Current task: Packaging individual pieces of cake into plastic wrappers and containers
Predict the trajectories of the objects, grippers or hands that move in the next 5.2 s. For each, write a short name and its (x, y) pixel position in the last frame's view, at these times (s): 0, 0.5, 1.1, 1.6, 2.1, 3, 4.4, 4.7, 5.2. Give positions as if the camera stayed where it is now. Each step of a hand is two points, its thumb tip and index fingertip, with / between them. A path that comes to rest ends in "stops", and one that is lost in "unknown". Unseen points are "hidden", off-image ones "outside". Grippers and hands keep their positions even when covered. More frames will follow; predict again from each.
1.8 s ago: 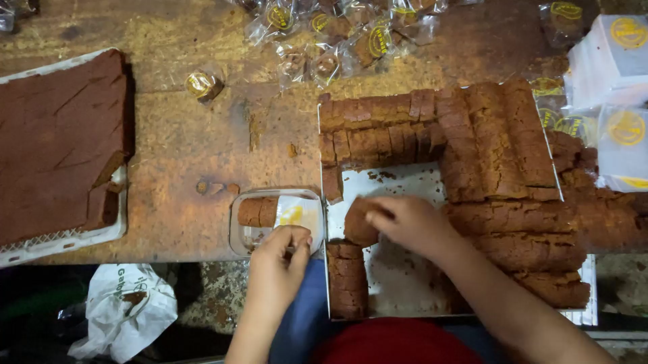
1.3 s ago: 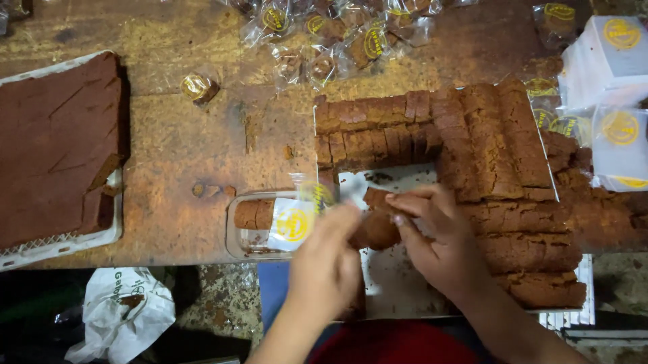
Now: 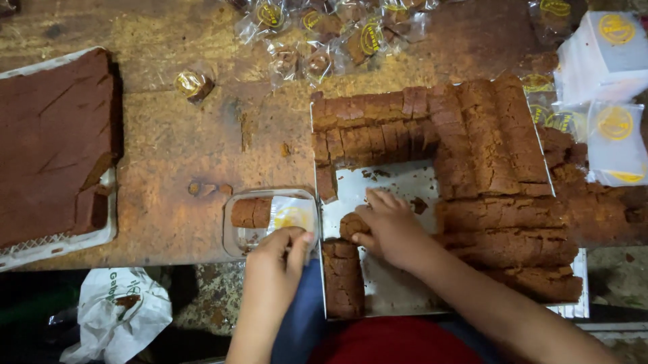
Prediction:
brown cake slice: (353, 226) (326, 242) (347, 243) (368, 232) (380, 228) (368, 244) (357, 243) (390, 237) hidden
clear wrapper with yellow logo: (292, 222) (314, 207) (324, 212) (313, 222) (304, 226) (313, 216) (333, 205) (386, 235) hidden
left hand: (308, 238)/(306, 238) (327, 238)/(326, 208) (333, 254)/(337, 213) (324, 254)/(332, 213) (306, 254)/(314, 218) (313, 254)/(323, 215) (350, 258)/(354, 216) (394, 291)/(411, 263) (290, 242)/(294, 236)
right hand: (356, 239)/(358, 214) (351, 260)/(345, 245) (366, 248)/(347, 227) (373, 246)/(368, 223) (389, 210)/(391, 203) (385, 251)/(352, 238) (377, 266)/(353, 227) (392, 240)/(374, 227) (409, 272)/(397, 240)

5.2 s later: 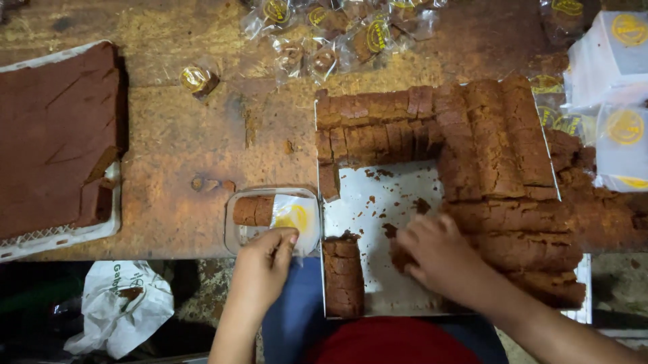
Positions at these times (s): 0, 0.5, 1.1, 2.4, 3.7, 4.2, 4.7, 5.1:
brown cake slice: (402, 255) (343, 234) (381, 227) hidden hidden hidden hidden hidden
clear wrapper with yellow logo: (293, 222) (325, 202) (380, 228) hidden hidden hidden hidden hidden
brown cake slice: hidden hidden hidden (391, 206) (378, 231) hidden hidden hidden
clear wrapper with yellow logo: hidden hidden hidden (292, 227) (363, 226) hidden hidden hidden
brown cake slice: hidden hidden hidden hidden hidden (339, 240) (360, 205) (330, 244)
clear wrapper with yellow logo: hidden hidden hidden hidden hidden (299, 219) (296, 220) (315, 211)
left hand: (292, 239)/(296, 234) (332, 252)/(338, 207) (372, 288)/(391, 268) (310, 252)/(314, 252) (384, 292)/(405, 268) (309, 247)/(310, 236) (315, 235)/(297, 250) (315, 254)/(330, 211)
right hand: (411, 272)/(399, 240) (360, 262)/(354, 251) (377, 224)/(360, 190) (392, 224)/(389, 199) (369, 224)/(383, 169) (348, 243)/(343, 225) (380, 214)/(379, 197) (337, 266)/(336, 257)

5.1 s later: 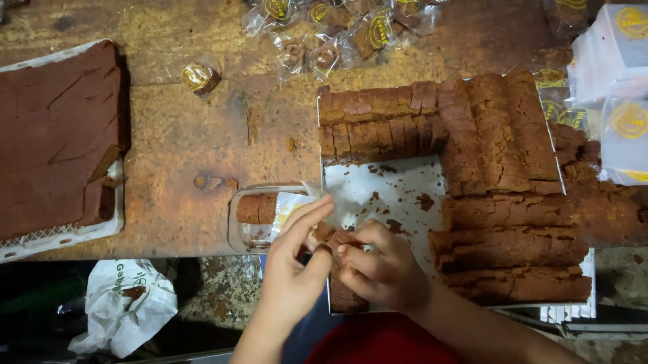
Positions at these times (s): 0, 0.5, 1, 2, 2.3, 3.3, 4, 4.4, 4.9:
brown cake slice: (335, 241) (375, 223) hidden hidden hidden hidden hidden hidden hidden
clear wrapper with yellow logo: (320, 207) (376, 217) hidden hidden hidden hidden hidden hidden hidden
brown cake slice: (347, 253) (348, 254) (349, 255) (345, 244) (386, 231) hidden hidden hidden hidden
clear wrapper with yellow logo: hidden hidden (300, 221) (331, 208) (381, 232) hidden hidden hidden hidden
brown cake slice: hidden hidden hidden hidden hidden (357, 236) (377, 256) hidden hidden
clear wrapper with yellow logo: hidden hidden hidden hidden hidden (325, 216) (368, 252) hidden hidden
clear wrapper with yellow logo: hidden hidden hidden hidden hidden hidden hidden (300, 220) (317, 255)
left hand: (320, 251)/(335, 207) (361, 284)/(393, 265) (285, 225)/(265, 229) (334, 251)/(347, 223) (374, 279)/(394, 261) (338, 258)/(356, 223) (381, 289)/(401, 276) (323, 243)/(308, 251) (322, 239)/(327, 244)
right hand: (342, 262)/(342, 253) (371, 240)/(377, 183) (359, 264)/(352, 250) (350, 258)/(347, 249) (387, 240)/(371, 208) (375, 255)/(384, 225) (390, 263)/(366, 242) (364, 281)/(356, 257) (360, 309)/(339, 296)

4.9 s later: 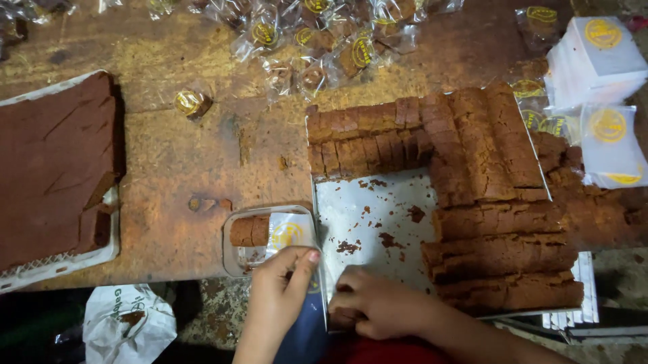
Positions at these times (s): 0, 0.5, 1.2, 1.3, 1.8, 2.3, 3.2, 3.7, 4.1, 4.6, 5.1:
brown cake slice: (343, 306) (360, 259) (375, 263) hidden hidden hidden hidden hidden hidden hidden hidden
clear wrapper with yellow logo: (309, 273) (329, 241) (366, 256) (401, 253) hidden hidden hidden hidden hidden hidden hidden
brown cake slice: hidden hidden (352, 273) (352, 273) (346, 288) (358, 258) hidden hidden hidden hidden hidden
clear wrapper with yellow logo: hidden hidden hidden (287, 238) (288, 237) (311, 228) hidden hidden hidden hidden hidden
brown cake slice: hidden hidden hidden hidden hidden hidden (417, 258) (421, 212) (366, 254) (377, 246) hidden
clear wrapper with yellow logo: hidden hidden hidden hidden hidden hidden (289, 236) (290, 236) (337, 228) (366, 243) hidden
left hand: (314, 257)/(319, 261) (347, 279)/(356, 248) (332, 274)/(346, 264) (306, 262)/(303, 251) (300, 260)/(303, 261) (334, 268)/(348, 228) (305, 257)/(307, 250) (309, 256)/(309, 248) (346, 271)/(358, 228) (383, 289)/(403, 264) (296, 259)/(290, 264)
right hand: (356, 325)/(334, 313) (367, 276)/(378, 244) (405, 274)/(379, 264) (417, 245)/(398, 197) (343, 297)/(345, 285) (359, 278)/(345, 251) (414, 271)/(413, 248) (429, 221)/(435, 196) (377, 282)/(370, 268) (372, 243)/(370, 204) (365, 179)/(366, 122)

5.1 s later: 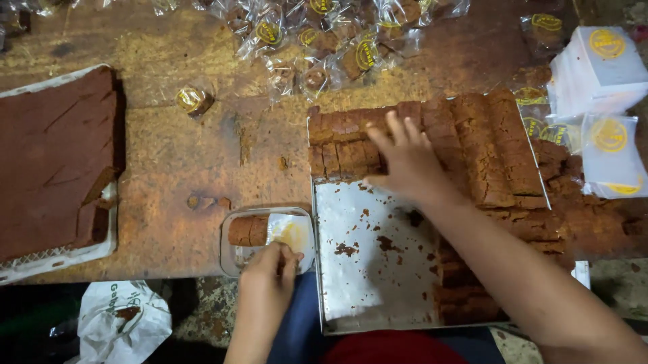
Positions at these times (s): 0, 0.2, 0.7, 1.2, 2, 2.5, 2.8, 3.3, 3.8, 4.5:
chunk of sliced cake roll: (382, 159) (386, 156) (387, 167) (382, 198) (380, 216) stops
clear wrapper with yellow logo: (290, 238) (290, 236) (290, 243) (290, 249) (294, 246) (297, 245) (305, 243) stops
broken brown cake slice: hidden hidden hidden hidden (404, 206) (581, 202) (590, 226) (587, 236) (587, 228) (581, 232)
left hand: (294, 259)/(288, 264) (300, 256)/(289, 264) (299, 263)/(290, 273) (295, 264)/(291, 281) (313, 265)/(316, 266) (316, 264)/(320, 268) (329, 261)/(332, 264) (330, 263)/(333, 262) (321, 266)/(324, 267) (325, 266)/(328, 267)
right hand: (366, 181)/(369, 124) (369, 181)/(367, 134) (373, 186)/(372, 157) (373, 218)/(372, 174) (411, 222)/(396, 196) (586, 207)/(606, 194) (592, 242)/(627, 230) (574, 260)/(594, 252) (576, 253)/(600, 246) (569, 255)/(609, 208)

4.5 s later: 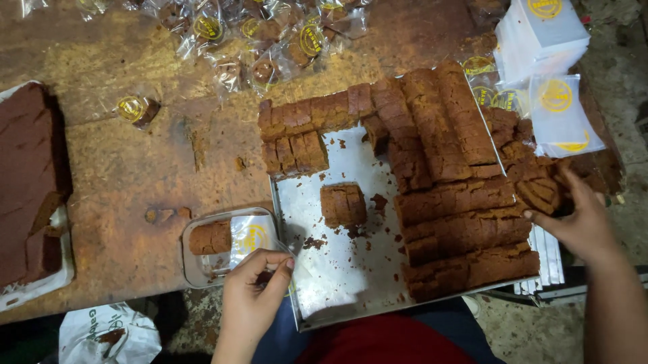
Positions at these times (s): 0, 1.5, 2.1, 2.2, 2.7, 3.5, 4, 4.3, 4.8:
clear wrapper with yellow logo: (267, 245) (332, 222) (331, 237) (343, 225) (412, 155) hidden hidden hidden hidden
brown cake slice: hidden (345, 243) (334, 249) (352, 244) (415, 160) hidden hidden hidden hidden
brown cake slice: hidden hidden hidden hidden hidden (360, 219) (325, 250) (328, 230) hidden
clear wrapper with yellow logo: hidden hidden hidden hidden (244, 243) (282, 219) (298, 222) (322, 218) hidden
left hand: (288, 263)/(292, 264) (336, 266)/(333, 219) (336, 260)/(330, 213) (361, 269)/(354, 230) (284, 239)/(285, 227) (304, 261)/(316, 237) (313, 267)/(307, 226) (335, 283)/(335, 247) (261, 263)/(266, 263)
right hand: (530, 216)/(563, 166) (358, 264)/(341, 236) (365, 265)/(343, 248) (369, 252)/(355, 237) (422, 168)/(426, 123) (373, 223)/(361, 194) (340, 286)/(315, 238) (344, 266)/(341, 244) (330, 213)/(332, 153)

